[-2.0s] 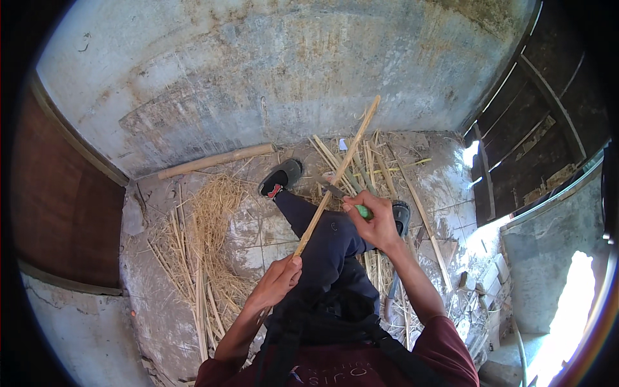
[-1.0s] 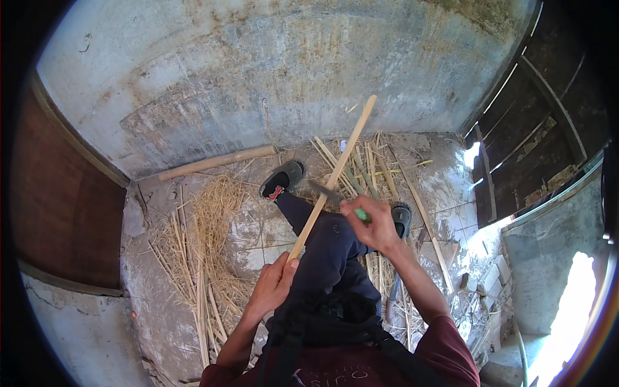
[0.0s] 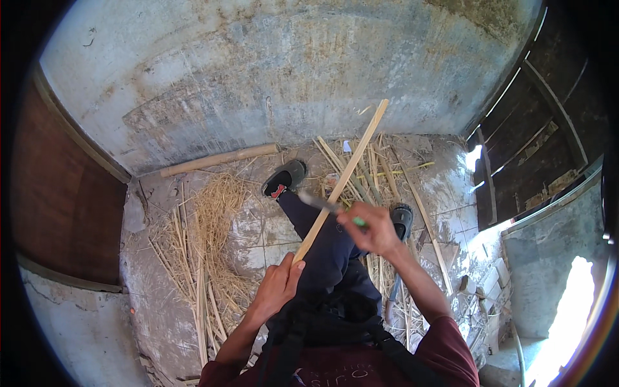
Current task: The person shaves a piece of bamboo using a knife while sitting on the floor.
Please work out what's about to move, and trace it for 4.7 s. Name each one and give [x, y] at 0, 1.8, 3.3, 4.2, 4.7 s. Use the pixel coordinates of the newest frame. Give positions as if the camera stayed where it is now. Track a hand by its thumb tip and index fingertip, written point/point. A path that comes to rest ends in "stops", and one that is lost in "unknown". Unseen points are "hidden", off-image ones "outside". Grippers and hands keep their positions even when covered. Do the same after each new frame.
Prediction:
long pale bamboo strip: [341, 183] [295, 174] [358, 174] [363, 171] [356, 177]
knife with green handle: [333, 209] [373, 213] [333, 233] [330, 235] [332, 228]
left hand: [300, 263]/[294, 264] [269, 247]/[272, 261] [304, 249]/[315, 268] [310, 250]/[305, 270] [305, 254]/[300, 272]
right hand: [346, 215]/[346, 214] [377, 221]/[379, 216] [341, 244]/[343, 236] [336, 246]/[340, 240] [346, 238]/[349, 233]

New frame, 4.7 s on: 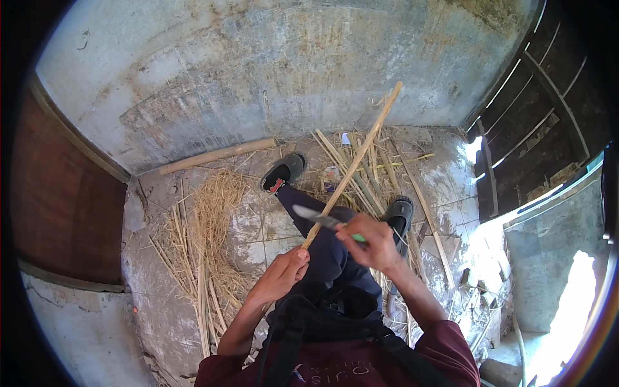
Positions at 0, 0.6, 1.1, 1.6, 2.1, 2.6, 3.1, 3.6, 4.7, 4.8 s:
long pale bamboo strip: [352, 169] [354, 168] [342, 172] [352, 170] [355, 174] [342, 176] [349, 177] [348, 183] [344, 187] [343, 188]
knife with green handle: [329, 223] [322, 227] [345, 199] [323, 224] [329, 224] [344, 202] [327, 222] [334, 215] [356, 189] [365, 183]
left hand: [302, 249]/[297, 268] [306, 250]/[305, 262] [301, 253]/[302, 257] [306, 250]/[303, 255] [310, 249]/[306, 251] [298, 255]/[297, 257] [303, 254]/[300, 254] [302, 258]/[299, 255] [299, 262]/[294, 262] [298, 263]/[293, 263]
right hand: [343, 232]/[346, 227] [331, 240]/[335, 235] [349, 211]/[354, 210] [332, 235]/[335, 230] [337, 236]/[338, 228] [355, 214]/[357, 211] [339, 233]/[340, 226] [345, 223]/[347, 219] [364, 198]/[367, 196] [369, 192]/[373, 190]

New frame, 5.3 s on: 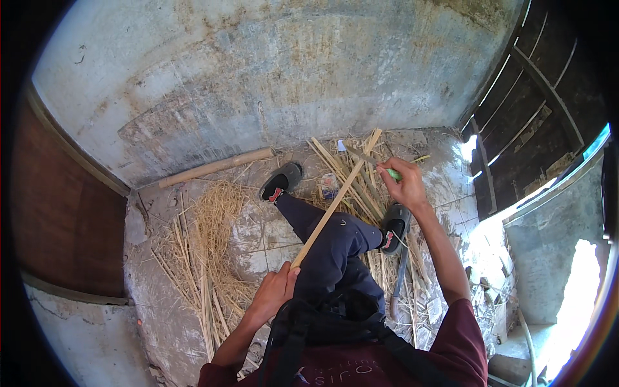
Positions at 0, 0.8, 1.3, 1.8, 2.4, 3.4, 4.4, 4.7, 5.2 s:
long pale bamboo strip: [336, 202] [314, 198] [289, 187] [304, 197] [356, 191] [369, 181] [355, 175] [356, 177] [351, 179]
knife with green handle: [373, 163] [419, 157] [377, 216] [383, 198] [331, 231] [335, 238] [335, 226] [342, 222] [368, 201]
left hand: [297, 269]/[290, 272] [280, 273]/[275, 274] [267, 256]/[266, 264] [281, 261]/[275, 266] [305, 256]/[310, 259] [319, 256]/[324, 260] [309, 255]/[310, 261] [308, 257]/[308, 261] [302, 262]/[303, 265]
right hand: [382, 169]/[385, 167] [410, 153]/[413, 153] [384, 218]/[382, 217] [388, 204]/[388, 202] [340, 242]/[342, 234] [340, 249]/[342, 241] [344, 234]/[349, 232] [349, 232]/[353, 229] [372, 210]/[376, 210]

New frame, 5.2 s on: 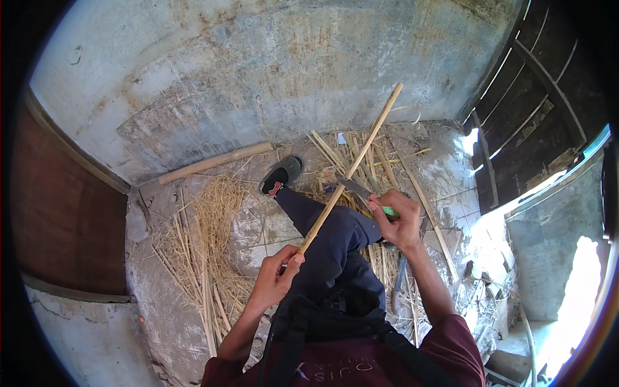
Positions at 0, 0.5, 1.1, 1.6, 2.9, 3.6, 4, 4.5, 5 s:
long pale bamboo strip: [350, 172] [354, 175] [347, 190] [343, 179] [353, 161] [353, 162] [355, 162] [349, 170] [345, 173]
knife with green handle: [368, 195] [360, 190] [411, 143] [387, 182] [324, 227] [331, 221] [337, 217] [370, 187] [353, 186]
left hand: [300, 257]/[302, 260] [300, 258]/[299, 259] [294, 265]/[293, 268] [296, 257]/[302, 266] [299, 244]/[306, 263] [301, 244]/[305, 261] [301, 244]/[304, 259] [295, 251]/[299, 265] [292, 255]/[294, 267]
right hand: [371, 205]/[376, 204] [366, 200]/[371, 199] [409, 154]/[412, 157] [384, 180]/[386, 182] [334, 236]/[336, 231] [339, 231]/[345, 228] [346, 229]/[347, 221] [369, 207]/[374, 206] [363, 196]/[367, 193]

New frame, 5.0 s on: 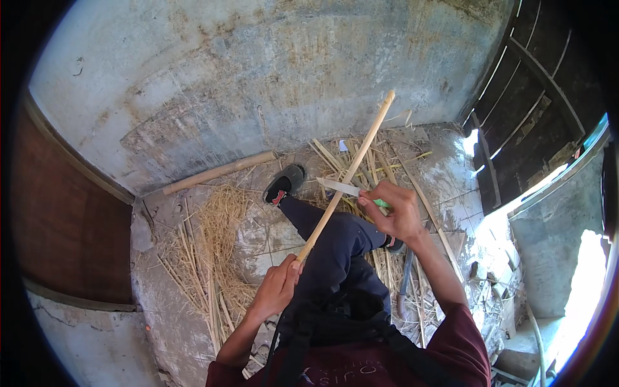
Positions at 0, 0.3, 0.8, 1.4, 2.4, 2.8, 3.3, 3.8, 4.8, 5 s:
long pale bamboo strip: [346, 180] [345, 184] [341, 182] [317, 180] [328, 189] [335, 185] [343, 177] [337, 173] [338, 178] [352, 190]
knife with green handle: [354, 192] [365, 182] [378, 162] [429, 152] [339, 212] [324, 235] [325, 238] [341, 213] [375, 182] [398, 171]
left hand: [296, 261]/[299, 272] [295, 263]/[297, 273] [292, 262]/[293, 272] [278, 260]/[282, 271] [297, 249]/[301, 270] [307, 248]/[310, 265] [321, 256]/[316, 254] [311, 254]/[307, 258] [305, 261]/[304, 259] [307, 270]/[304, 268]
right hand: [364, 201]/[368, 198] [374, 190]/[377, 187] [384, 176]/[387, 174] [427, 142]/[430, 145] [347, 223]/[350, 212] [331, 246]/[331, 237] [334, 247]/[334, 240] [348, 223]/[352, 221] [377, 192]/[381, 190] [400, 173]/[404, 173]

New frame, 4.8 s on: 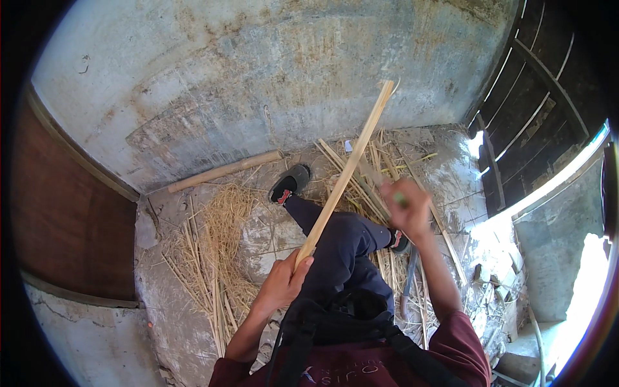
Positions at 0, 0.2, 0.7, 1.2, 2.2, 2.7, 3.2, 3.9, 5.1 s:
long pale bamboo strip: [344, 178] [358, 190] [339, 181] [351, 188] [353, 180] [347, 183] [346, 186] [313, 192] [272, 192]
knife with green handle: [381, 182] [404, 172] [383, 197] [352, 210] [358, 198] [369, 167] [369, 151] [343, 135] [306, 206]
left hand: [310, 260]/[309, 258] [312, 269]/[309, 267] [309, 257]/[307, 259] [319, 249]/[320, 262] [330, 243]/[328, 251] [321, 254]/[320, 260] [317, 257]/[318, 264] [297, 252]/[299, 260] [298, 243]/[282, 237]
right hand: [383, 192]/[386, 190] [406, 174]/[409, 173] [385, 201]/[383, 186] [357, 219]/[351, 210] [363, 197]/[362, 190] [376, 174]/[375, 169] [372, 154]/[371, 150] [351, 139]/[349, 140] [306, 212]/[312, 208]

